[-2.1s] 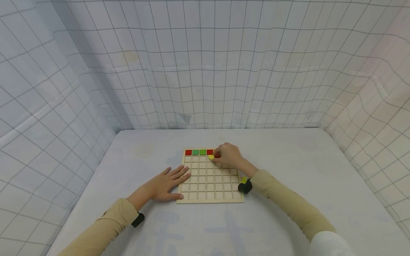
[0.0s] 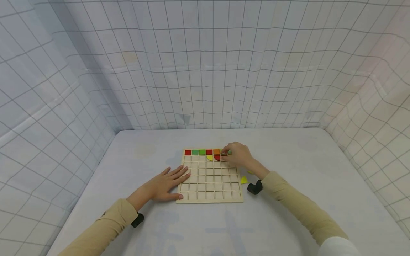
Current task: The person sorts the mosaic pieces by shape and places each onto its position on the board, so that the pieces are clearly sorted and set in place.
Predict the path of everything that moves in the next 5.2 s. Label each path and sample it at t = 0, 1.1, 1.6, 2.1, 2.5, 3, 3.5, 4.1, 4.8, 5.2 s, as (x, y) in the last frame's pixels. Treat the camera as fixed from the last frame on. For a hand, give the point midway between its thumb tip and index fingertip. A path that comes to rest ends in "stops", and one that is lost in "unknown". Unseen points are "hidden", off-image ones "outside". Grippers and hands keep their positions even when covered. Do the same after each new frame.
yellow quarter-circle mosaic piece: hidden (251, 171) (251, 171) (253, 172) (255, 174) (257, 174) (256, 172) (248, 167) (232, 162) (222, 160)
right hand: (214, 156) (237, 161) (243, 168) (245, 172) (249, 174) (252, 175) (251, 174) (244, 167) (227, 163) (217, 162)

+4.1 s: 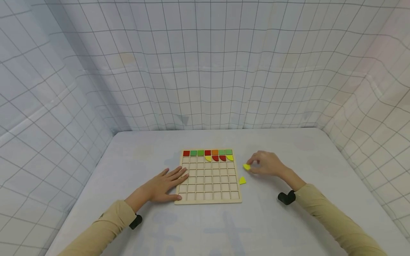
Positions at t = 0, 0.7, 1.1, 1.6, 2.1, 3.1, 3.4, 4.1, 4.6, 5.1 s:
yellow quarter-circle mosaic piece: (247, 167) (230, 163) (220, 161) (210, 160) (203, 157) stops
right hand: (242, 167) (225, 164) (215, 162) (205, 160) (197, 159) (195, 159) (195, 158) (202, 156) (211, 156) (222, 160)

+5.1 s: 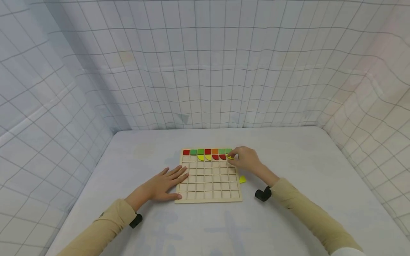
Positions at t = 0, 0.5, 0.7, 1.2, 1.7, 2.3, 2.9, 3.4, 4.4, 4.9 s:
yellow quarter-circle mosaic piece: (242, 180) (242, 180) (242, 180) (242, 180) (242, 180) (247, 179) (252, 176) (251, 175) (240, 167) (229, 162)
right hand: (222, 159) (231, 164) (233, 167) (236, 175) (234, 179) (238, 181) (243, 176) (244, 177) (234, 169) (224, 164)

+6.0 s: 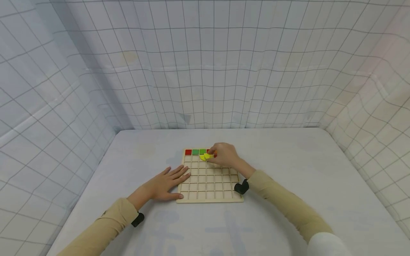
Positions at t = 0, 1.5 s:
yellow quarter-circle mosaic piece: (207, 156) (195, 157)
right hand: (201, 157) (189, 158)

